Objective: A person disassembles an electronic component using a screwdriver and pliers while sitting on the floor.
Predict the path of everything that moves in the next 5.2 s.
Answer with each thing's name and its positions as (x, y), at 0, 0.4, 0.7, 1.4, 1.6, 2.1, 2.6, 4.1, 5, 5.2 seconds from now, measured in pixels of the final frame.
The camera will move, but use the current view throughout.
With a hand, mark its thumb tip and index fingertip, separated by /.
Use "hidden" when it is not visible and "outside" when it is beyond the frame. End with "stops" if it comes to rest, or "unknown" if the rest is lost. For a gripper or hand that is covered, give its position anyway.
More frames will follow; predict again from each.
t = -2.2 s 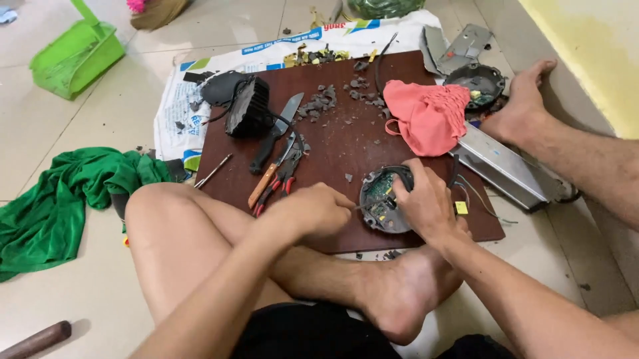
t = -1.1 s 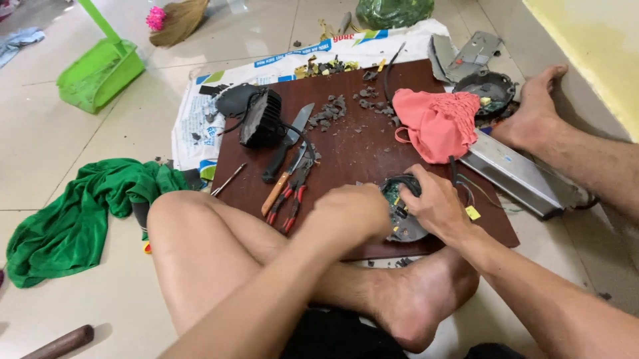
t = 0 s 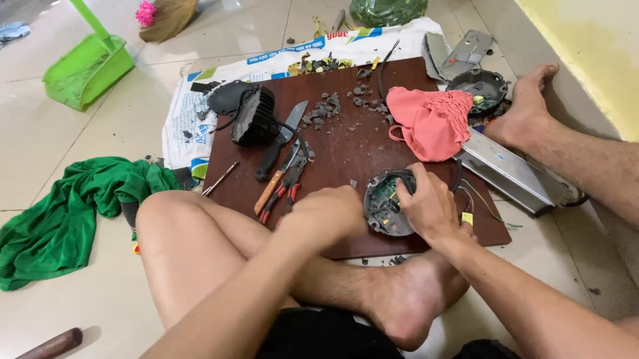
blue-handled screwdriver: (378, 219) (385, 219) (343, 212) (370, 220) (365, 214) (369, 216) (374, 219) (372, 220) (345, 220) (351, 213)
left hand: (354, 225)/(343, 221) (395, 246)/(373, 222) (328, 233)/(340, 218) (372, 250)/(367, 225) (359, 239)/(355, 230) (354, 245)/(357, 245) (390, 254)/(367, 222) (363, 247)/(359, 241) (334, 237)/(343, 227) (340, 224)/(350, 225)
right hand: (400, 184)/(408, 176) (400, 181)/(409, 174) (399, 184)/(406, 176) (401, 175)/(411, 168) (403, 175)/(411, 169) (398, 179)/(407, 170) (404, 176)/(418, 164) (404, 183)/(417, 165) (402, 178)/(413, 169) (399, 180)/(407, 169)

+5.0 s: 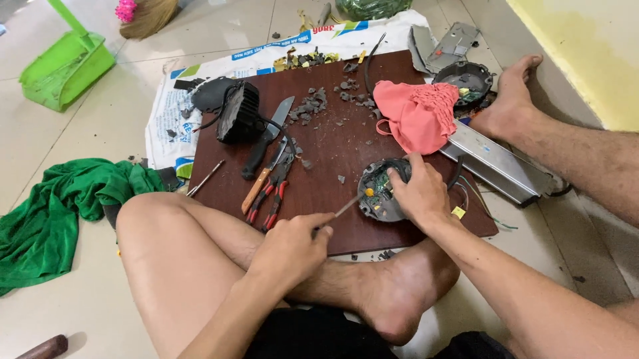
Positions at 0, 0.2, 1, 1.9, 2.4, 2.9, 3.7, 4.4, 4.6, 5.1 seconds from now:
round black housing with circuit board: (386, 191) (386, 192) (390, 192) (377, 189) (373, 191) (384, 191) stops
blue-handled screwdriver: (335, 215) (341, 208) (309, 200) (311, 197) (312, 199) (304, 195) (299, 169) stops
red and black pliers: (273, 187) (273, 187) (273, 187) (273, 187) (273, 187) (273, 187) (271, 171) (327, 184) (333, 177) (337, 196)
left hand: (324, 233)/(333, 223) (329, 220)/(340, 221) (311, 219)/(311, 204) (324, 224)/(303, 205) (326, 237)/(317, 231) (312, 226)/(310, 219) (268, 194)/(245, 186) (321, 184)/(318, 166) (324, 179)/(320, 154) (326, 195)/(314, 188)
right hand: (392, 172)/(403, 163) (388, 174)/(397, 163) (397, 176)/(408, 167) (369, 184)/(382, 173) (369, 172)/(375, 167) (398, 170)/(418, 172) (394, 170)/(406, 173) (396, 173)/(401, 174) (396, 172)/(405, 171) (389, 169)/(403, 169)

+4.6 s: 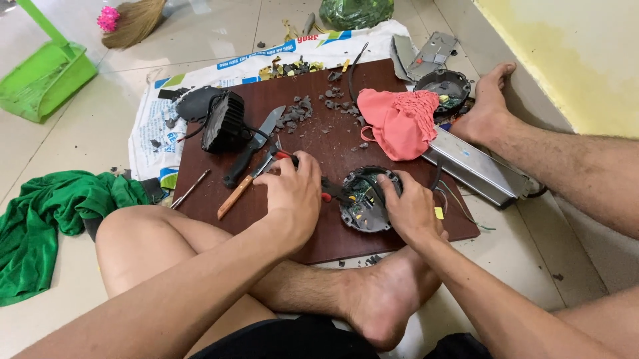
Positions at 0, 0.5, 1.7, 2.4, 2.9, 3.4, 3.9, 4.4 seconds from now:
red and black pliers: (319, 184) (323, 204) (332, 247) (344, 204) (335, 202) (296, 204) (268, 203) (248, 203)
small yellow electronic part: hidden hidden (352, 208) (360, 150) (370, 168) hidden hidden hidden
left hand: (311, 186)/(307, 161) (313, 203)/(301, 195) (349, 232)/(354, 241) (357, 199)/(363, 212) (335, 220)/(333, 210) (313, 213)/(315, 215) (302, 215)/(283, 219) (314, 211)/(300, 202)
right hand: (382, 178)/(391, 176) (375, 175)/(389, 174) (377, 171)/(391, 172) (395, 171)/(404, 182) (374, 179)/(361, 164) (433, 147)/(443, 143) (432, 149)/(431, 150) (390, 178)/(397, 177)

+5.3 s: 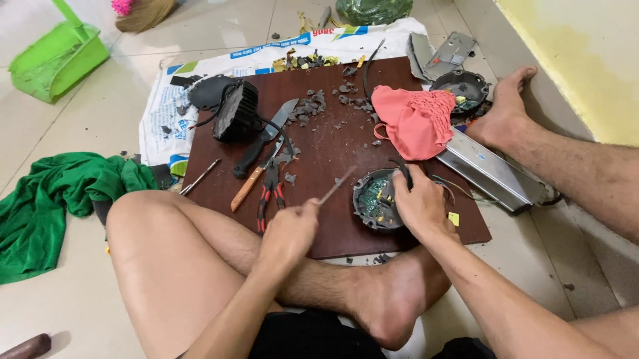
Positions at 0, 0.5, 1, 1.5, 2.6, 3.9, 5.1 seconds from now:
round black housing with circuit board: (381, 199) (379, 201) (379, 208) (378, 209) (367, 203) (372, 200) (388, 201)
blue-handled screwdriver: (324, 197) (332, 220) (321, 214) (330, 217) hidden (313, 208) (311, 209)
left hand: (320, 205)/(318, 226) (320, 226)/(326, 226) (307, 226)/(316, 217) (316, 221)/(319, 220) (395, 252)/(383, 245) (309, 213)/(313, 215) (305, 218)/(317, 219)
right hand: (396, 171)/(401, 169) (391, 182)/(397, 175) (377, 186)/(387, 179) (377, 190)/(387, 181) (375, 189)/(387, 183) (370, 199)/(383, 184) (530, 70)/(482, 83)

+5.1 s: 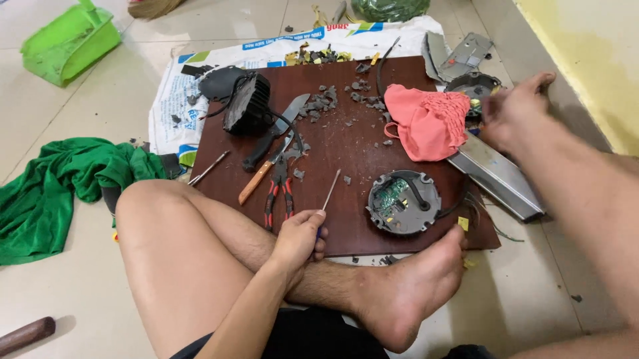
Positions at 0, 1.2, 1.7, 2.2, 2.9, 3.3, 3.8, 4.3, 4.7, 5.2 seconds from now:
blue-handled screwdriver: (324, 206) hidden (358, 214) (360, 208) (373, 209) (390, 213) (384, 210) (392, 217) (392, 214) (403, 209)
left hand: (318, 214)/(329, 216) (362, 237)/(363, 240) (339, 237)/(346, 236) (347, 216)/(358, 213) (365, 220)/(367, 223) (397, 248)/(387, 245) (374, 228)/(376, 219) (380, 253)/(381, 225) (379, 250)/(385, 237) (417, 263)/(394, 215)
right hand: (556, 75)/(505, 86) (394, 195)/(420, 179) (394, 194)/(417, 176) (393, 194)/(414, 178) (416, 176)/(410, 171) (418, 179)/(416, 177) (428, 177)/(425, 177) (429, 178)/(424, 178) (425, 177)/(424, 175) (426, 175)/(426, 171)

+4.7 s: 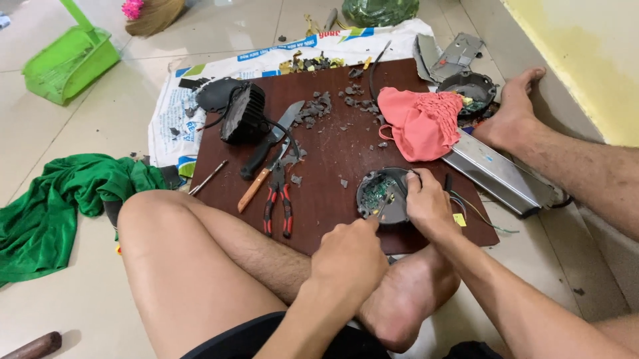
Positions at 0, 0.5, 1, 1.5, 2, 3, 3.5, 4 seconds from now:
round black housing with circuit board: (386, 197) (387, 193) (393, 189) (395, 193) (396, 199) (393, 191) (400, 176) (392, 188)
blue-handled screwdriver: (379, 212) (391, 207) (393, 204) (386, 209) (383, 211) (412, 209) (411, 204) (410, 199)
left hand: (368, 248)/(374, 236) (407, 260)/(383, 214) (394, 233)/(387, 213) (377, 237)/(382, 217) (371, 226)/(383, 226) (426, 243)/(418, 232) (418, 185)/(406, 205) (414, 236)/(404, 209)
right hand: (412, 175)/(412, 174) (414, 173)/(414, 170) (418, 170)/(418, 167) (409, 174)/(421, 176) (415, 172)/(412, 175) (423, 168)/(423, 174) (417, 174)/(413, 177) (420, 168)/(424, 174)

